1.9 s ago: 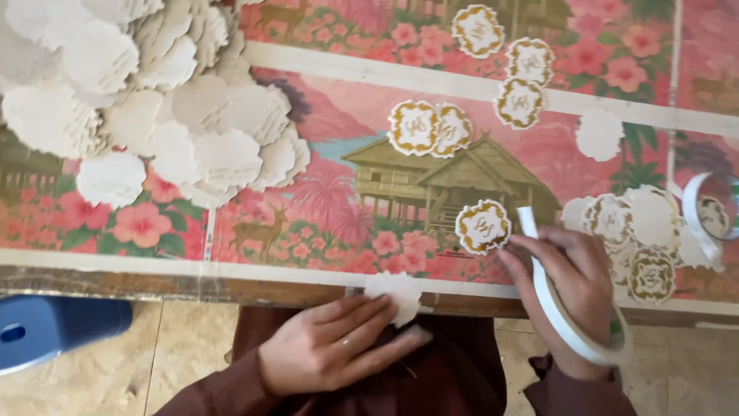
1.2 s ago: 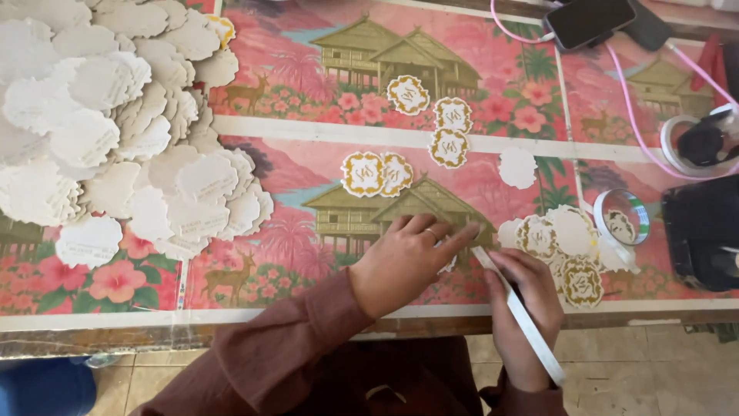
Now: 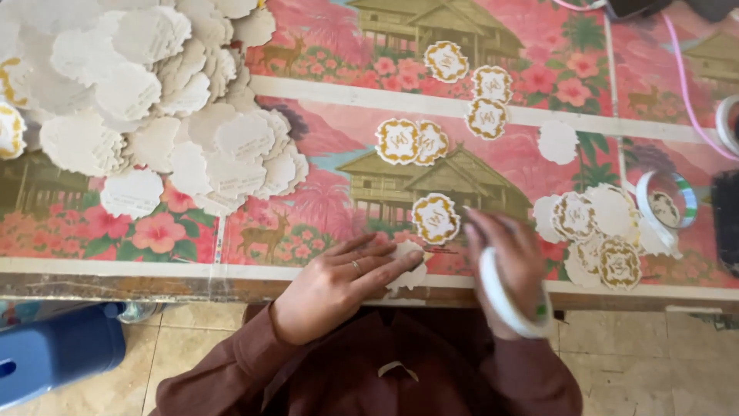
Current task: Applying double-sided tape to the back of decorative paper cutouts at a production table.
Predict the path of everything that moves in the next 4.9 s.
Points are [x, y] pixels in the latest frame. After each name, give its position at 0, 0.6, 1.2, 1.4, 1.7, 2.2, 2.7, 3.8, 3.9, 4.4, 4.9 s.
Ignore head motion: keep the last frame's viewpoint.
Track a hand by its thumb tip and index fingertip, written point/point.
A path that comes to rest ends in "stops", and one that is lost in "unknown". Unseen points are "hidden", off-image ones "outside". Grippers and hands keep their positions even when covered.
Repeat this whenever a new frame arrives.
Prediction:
white double-sided tape roll: [514, 298] [503, 333] [492, 314] [513, 316] [488, 373] [518, 323] [511, 288] [520, 278] [519, 278] [560, 280] [502, 305]
white and gold paper cutout: [406, 265] [399, 262] [401, 260] [402, 261] [405, 259] [390, 269] [247, 139] stops
white and gold paper cutout: [435, 218] [435, 218] [435, 218] [435, 218] [435, 218] [435, 218] [435, 218] [414, 212] [410, 211] [410, 253] [404, 254]
left hand: [393, 286]/[416, 256] [389, 285]/[376, 231] [375, 305]/[399, 281] [384, 311]/[415, 286] [407, 303]/[423, 269] [370, 271]/[360, 224] [320, 186]/[332, 143] [415, 220]/[427, 159] [416, 216]/[425, 156] [404, 271]/[435, 247] [369, 294]/[397, 270]
right hand: [468, 231]/[472, 214] [426, 282]/[425, 262] [418, 274]/[416, 257] [449, 266]/[448, 253] [412, 321]/[420, 308] [463, 264]/[459, 250] [444, 243]/[457, 220] [452, 230]/[461, 222] [455, 228]/[463, 225] [515, 219]/[520, 203] [427, 269]/[418, 240]

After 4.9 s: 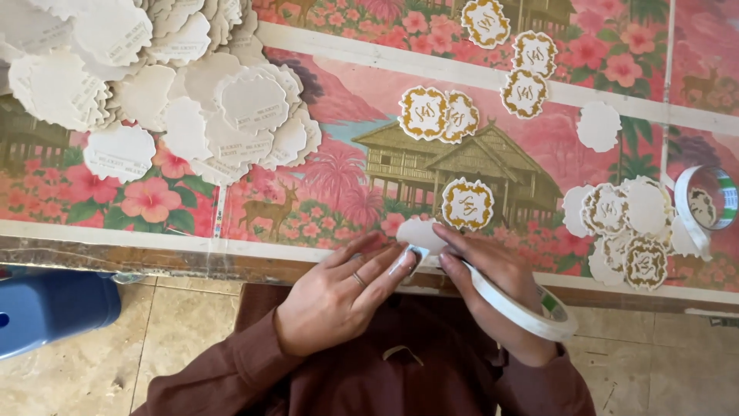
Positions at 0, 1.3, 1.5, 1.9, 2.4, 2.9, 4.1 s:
white double-sided tape roll: [525, 304] [550, 310] [546, 306] [552, 298] [557, 272] [543, 271] [558, 322]
white and gold paper cutout: [420, 240] [261, 95] [249, 97] stops
white and gold paper cutout: [466, 203] [466, 203] [466, 203] [469, 211] [473, 221] [465, 207] [415, 251]
left hand: [380, 282]/[413, 259] [296, 141]/[284, 98] [427, 205]/[484, 156] [451, 228]/[513, 155] [456, 229]/[513, 173] [447, 217]/[467, 160] [383, 288]/[415, 260]
right hand: [444, 259]/[436, 226] [512, 240]/[519, 224] [508, 236]/[514, 218] [511, 230]/[515, 214] [481, 224]/[497, 210] [482, 208]/[497, 206] [492, 275]/[493, 240]

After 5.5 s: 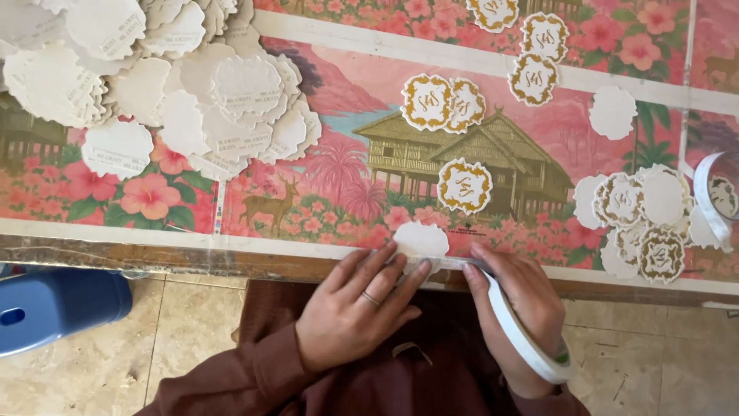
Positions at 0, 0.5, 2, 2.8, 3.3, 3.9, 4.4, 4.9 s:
white double-sided tape roll: [529, 333] [546, 332] [531, 299] [557, 321] [530, 295] [556, 310] [562, 315] [549, 307]
white and gold paper cutout: [420, 245] [426, 282] [281, 75] stops
white and gold paper cutout: [464, 186] [464, 186] [448, 230] [429, 233] [427, 229] [425, 232] [354, 185] [310, 117]
left hand: [424, 310]/[425, 267] [413, 323]/[448, 305] [440, 242]/[470, 211] [420, 255]/[438, 213] [403, 272]/[438, 261] [461, 301]/[444, 240] [351, 232]/[375, 220] [418, 140]/[451, 45]
right hand: [469, 266]/[473, 247] [479, 258]/[490, 237] [464, 243]/[466, 234] [482, 263]/[477, 229] [451, 242]/[436, 218] [483, 248]/[498, 226] [517, 237]/[526, 227] [499, 234]/[509, 226]

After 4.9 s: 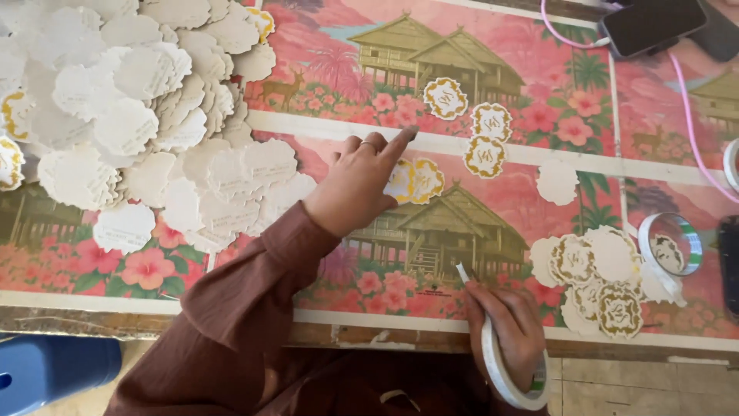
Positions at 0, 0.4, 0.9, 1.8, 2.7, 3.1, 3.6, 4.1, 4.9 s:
white double-sided tape roll: [512, 364] [526, 348] [495, 294] [498, 312] [487, 347] [503, 349] [528, 394] [501, 371] [481, 316]
white and gold paper cutout: [398, 181] [393, 188] [421, 240] [412, 256] [387, 287] [390, 286] [378, 324] [234, 152] [234, 152]
white and gold paper cutout: hidden hidden hidden [376, 243] [375, 243] [375, 243] [375, 243] [380, 244] [395, 274]
left hand: [392, 207]/[413, 131] [392, 204]/[419, 133] [406, 249]/[411, 163] [387, 257]/[390, 220] [362, 341]/[386, 325] [410, 350]/[399, 300] [369, 377]/[410, 372] [391, 272]/[383, 204] [392, 277]/[397, 229]
right hand: [465, 293]/[471, 286] [481, 290]/[489, 269] [425, 249]/[435, 242] [442, 268]/[440, 252] [412, 300]/[404, 277] [436, 295]/[436, 279] [478, 318]/[485, 307] [454, 299]/[454, 290] [413, 274]/[416, 268]

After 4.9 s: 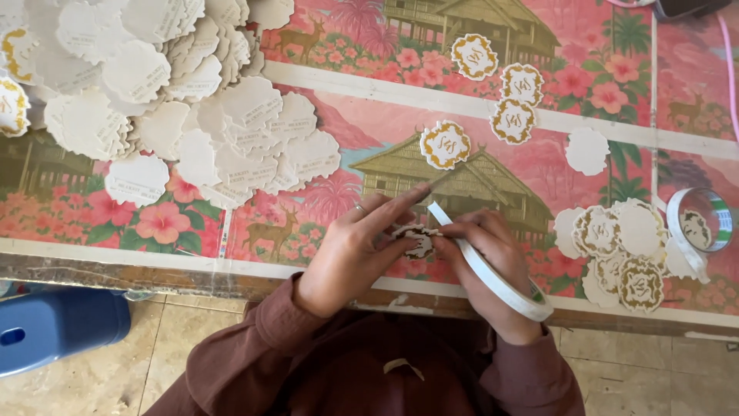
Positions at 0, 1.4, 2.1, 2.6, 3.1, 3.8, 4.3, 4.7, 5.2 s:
white double-sided tape roll: [506, 283] [530, 308] [507, 318] [519, 312] [540, 360] [546, 299] [530, 307] [536, 312] [505, 346]
white and gold paper cutout: [416, 239] [429, 254] [389, 258] [391, 260] [392, 260] [333, 159] stops
white and gold paper cutout: hidden [469, 234] [469, 234] [469, 234] [469, 234] [480, 242] [487, 250] [487, 248] [432, 271]
left hand: [414, 241]/[425, 190] [405, 256]/[403, 207] [355, 299]/[376, 276] [375, 305]/[402, 278] [396, 300]/[423, 273] [458, 251]/[491, 203] [454, 243]/[506, 194] [462, 239]/[522, 198] [417, 276]/[453, 270]
right hand: [436, 239]/[439, 234] [451, 266]/[460, 258] [430, 279]/[420, 246] [438, 277]/[441, 244] [475, 280]/[477, 268] [471, 259]/[488, 237] [472, 259]/[496, 232] [481, 256]/[502, 228] [447, 280]/[452, 278]

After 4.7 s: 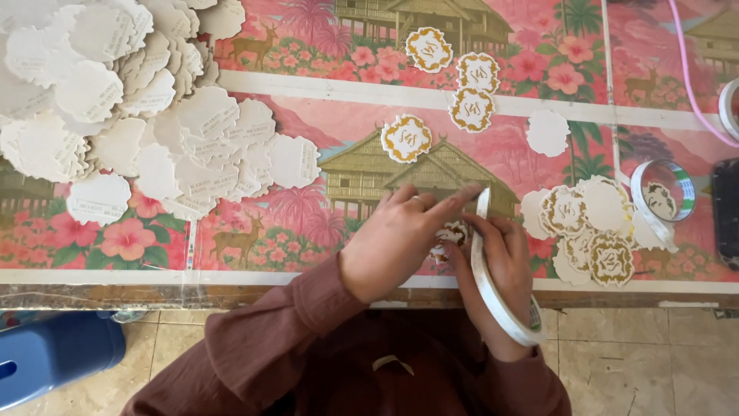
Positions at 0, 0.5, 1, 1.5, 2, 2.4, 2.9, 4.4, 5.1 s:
white double-sided tape roll: [505, 295] [470, 330] [522, 315] [477, 288] [484, 347] [485, 339] [493, 369] [496, 295] [518, 335]
white and gold paper cutout: [450, 236] [391, 262] [363, 261] [369, 254] [374, 249] [378, 259] [375, 283] [235, 166] [235, 166]
white and gold paper cutout: [409, 214] [409, 214] [409, 214] [409, 214] [409, 214] [409, 214] [409, 214] [402, 260] [389, 270]
left hand: [428, 230]/[479, 183] [374, 268]/[405, 258] [329, 283]/[352, 253] [336, 306]/[364, 280] [401, 306]/[385, 258] [393, 314]/[386, 259] [364, 331]/[395, 310] [390, 267]/[430, 256] [378, 295]/[383, 265]
right hand: [449, 245]/[466, 215] [411, 271]/[417, 268] [453, 274]/[456, 234] [400, 264]/[384, 232] [414, 278]/[424, 301] [416, 287]/[414, 273] [450, 312]/[453, 304] [429, 261]/[429, 239] [449, 294]/[450, 256]

